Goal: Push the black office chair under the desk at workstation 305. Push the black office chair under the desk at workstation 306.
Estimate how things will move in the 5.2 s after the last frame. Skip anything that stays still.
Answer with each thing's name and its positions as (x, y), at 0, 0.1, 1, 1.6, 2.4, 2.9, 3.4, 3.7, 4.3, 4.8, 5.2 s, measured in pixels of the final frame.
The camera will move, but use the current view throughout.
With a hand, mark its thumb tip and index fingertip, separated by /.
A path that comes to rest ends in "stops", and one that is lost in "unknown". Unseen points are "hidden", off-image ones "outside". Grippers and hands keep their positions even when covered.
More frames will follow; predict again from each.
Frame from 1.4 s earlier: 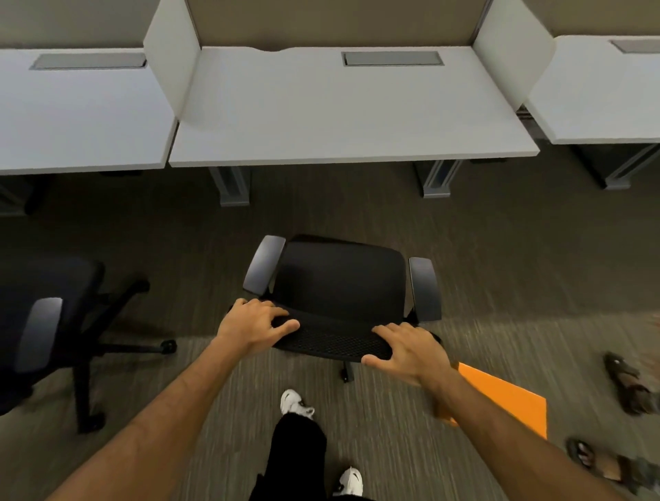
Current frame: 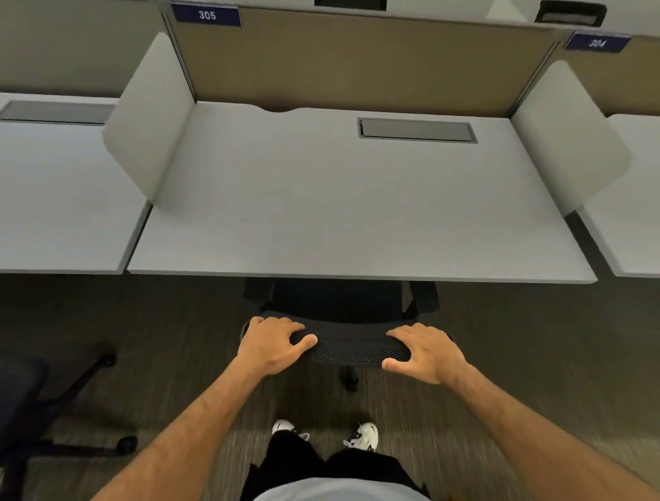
black mesh-back office chair: (345, 325) (346, 321) (333, 308) stops
black office chair with gray trim: (19, 403) (19, 403) (19, 403) (19, 403) (19, 403) (19, 403) (19, 403) (19, 403) (19, 403) outside outside
left hand: (315, 331)/(302, 323) (316, 324)/(304, 317) (179, 458)/(135, 447) unknown
right hand: (383, 356)/(388, 331) (383, 345)/(389, 325) (233, 384)/(214, 366) unknown

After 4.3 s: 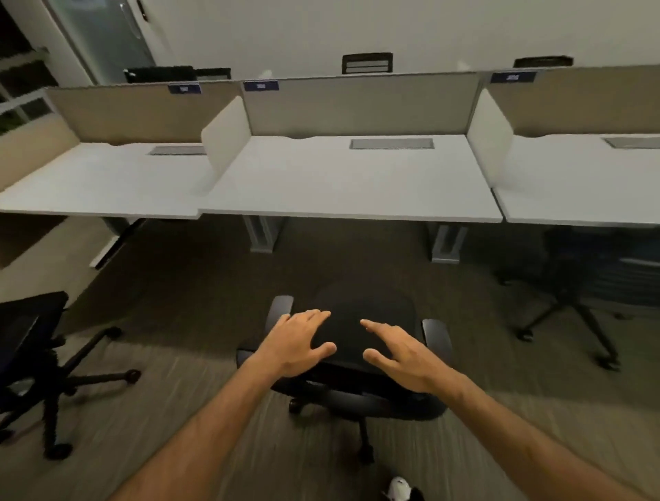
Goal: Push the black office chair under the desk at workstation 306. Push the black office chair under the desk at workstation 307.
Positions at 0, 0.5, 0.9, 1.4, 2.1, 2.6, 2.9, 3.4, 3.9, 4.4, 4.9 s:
black office chair with gray trim: (351, 362) (358, 356) (355, 360) (353, 332) (350, 288) (350, 265) (351, 260) (345, 261) (333, 262) stops
left hand: (334, 344)/(328, 311) (315, 384)/(322, 351) (299, 388)/(307, 349) (313, 340)/(315, 311) (320, 260)/(320, 242) (320, 216)/(321, 203) (325, 207)/(326, 194) (323, 208)/(317, 192) (240, 251)/(208, 240) (57, 355)/outside outside
right hand: (366, 351)/(363, 319) (359, 397)/(368, 362) (379, 395)/(394, 369) (385, 340)/(397, 322) (377, 262)/(385, 251) (369, 217)/(376, 211) (370, 205)/(376, 201) (362, 195)/(362, 197) (268, 223)/(254, 205) (87, 319)/(54, 295) outside

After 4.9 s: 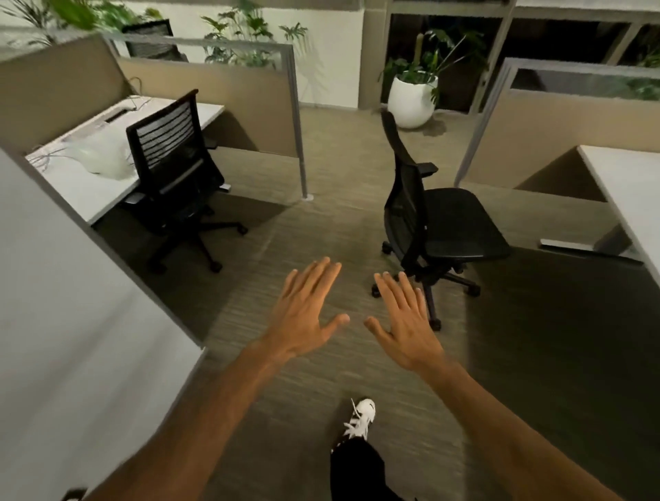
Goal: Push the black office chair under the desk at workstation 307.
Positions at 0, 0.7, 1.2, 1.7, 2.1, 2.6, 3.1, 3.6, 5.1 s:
black mesh-back office chair: (433, 227) (433, 227) (433, 227) (433, 227) (433, 227) (425, 220) (428, 208) (446, 197) (559, 170)
left hand: (346, 308)/(331, 259) (285, 169)/(269, 145) (318, 123)/(316, 104) (373, 111)/(381, 95) (395, 127)/(414, 120) (389, 123)/(403, 133) (399, 119)/(411, 129) (423, 118)/(432, 128) (551, 129)/(557, 140)
right hand: (362, 311)/(376, 270) (300, 169)/(305, 148) (331, 122)/(345, 109) (385, 120)/(401, 108) (401, 136)/(419, 128) (396, 132)/(410, 150) (404, 132)/(413, 150) (426, 130)/(432, 150) (561, 141)/(567, 160)

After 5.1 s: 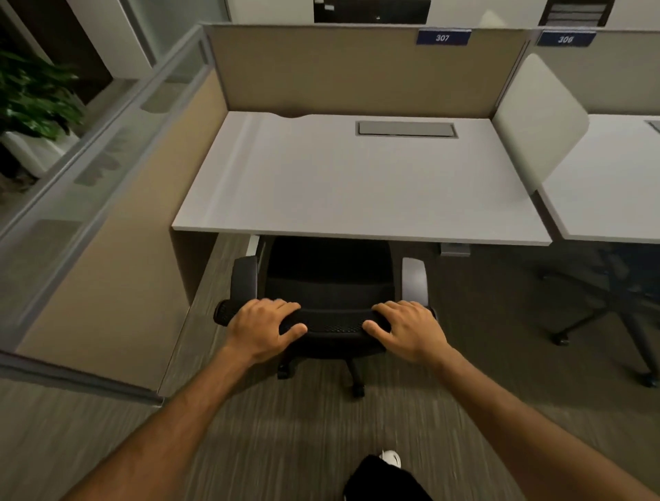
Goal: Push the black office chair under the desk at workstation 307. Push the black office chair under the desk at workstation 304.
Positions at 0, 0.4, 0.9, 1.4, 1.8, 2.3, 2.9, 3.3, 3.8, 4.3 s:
black mesh-back office chair: (330, 305) (326, 261) (315, 232) (325, 221) (325, 221) hidden hidden hidden hidden hidden
left hand: (305, 323)/(295, 305) (304, 267)/(296, 259) (313, 231)/(309, 229) (472, 258)/(478, 242) outside outside outside outside outside outside
right hand: (365, 321)/(375, 311) (359, 265)/(365, 261) (353, 238)/(359, 232) (490, 282)/(513, 263) outside outside outside outside outside outside

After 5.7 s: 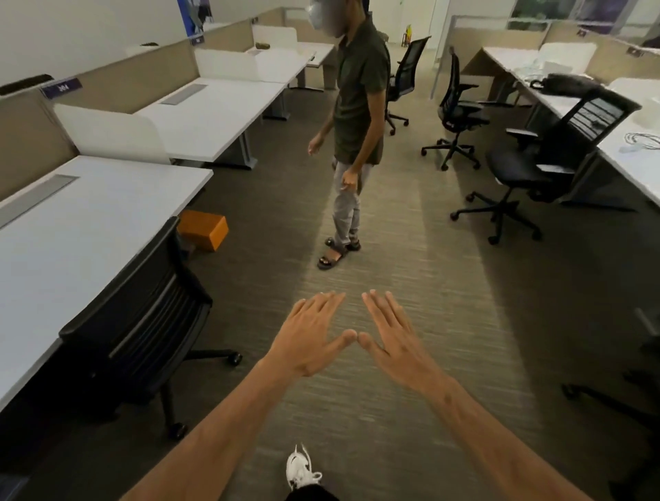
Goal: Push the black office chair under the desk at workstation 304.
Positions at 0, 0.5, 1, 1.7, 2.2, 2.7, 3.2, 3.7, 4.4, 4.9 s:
black mesh-back office chair: (139, 331) (139, 331) (139, 331) (139, 331) (158, 317) (157, 315) (154, 312) (141, 303) (132, 294) (124, 288)
left hand: (355, 324)/(341, 286) (299, 236)/(286, 220) (226, 219)/(201, 215) (130, 257)/(102, 262) (113, 289)/(94, 291) (102, 281)/(102, 302) (95, 278)/(94, 301) (81, 274)/(80, 296) (73, 277)/(69, 298) (71, 274)/(69, 297)
right hand: (359, 328)/(368, 289) (304, 233)/(309, 212) (236, 213)/(224, 199) (168, 233)/(150, 222) (162, 243)/(146, 239) (148, 238)/(153, 247) (135, 238)/(147, 248) (121, 235)/(135, 245) (111, 236)/(126, 244) (111, 233)/(127, 243)

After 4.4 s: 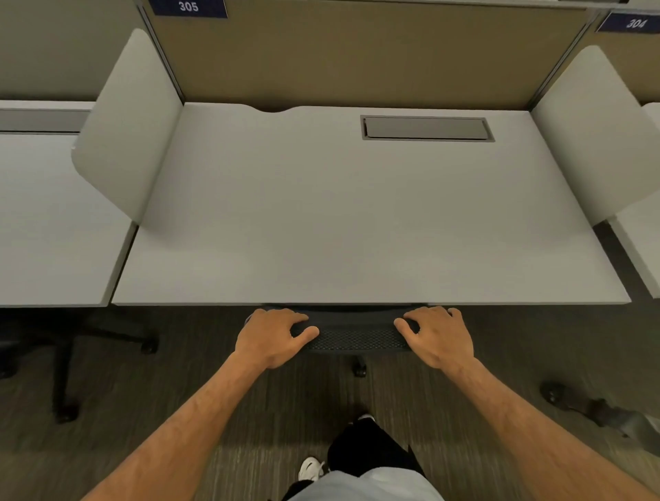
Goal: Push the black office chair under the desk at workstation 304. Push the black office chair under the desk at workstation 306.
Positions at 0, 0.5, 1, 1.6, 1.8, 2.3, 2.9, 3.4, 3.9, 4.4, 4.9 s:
black mesh-back office chair: (356, 331) (346, 324) (325, 298) stops
left hand: (317, 325)/(305, 314) (319, 322)/(304, 315) (266, 352)/(250, 326) outside outside outside unknown
right hand: (399, 317)/(406, 319) (403, 317)/(407, 319) (347, 328)/(344, 296) outside/(12, 446) outside outside outside outside outside outside outside

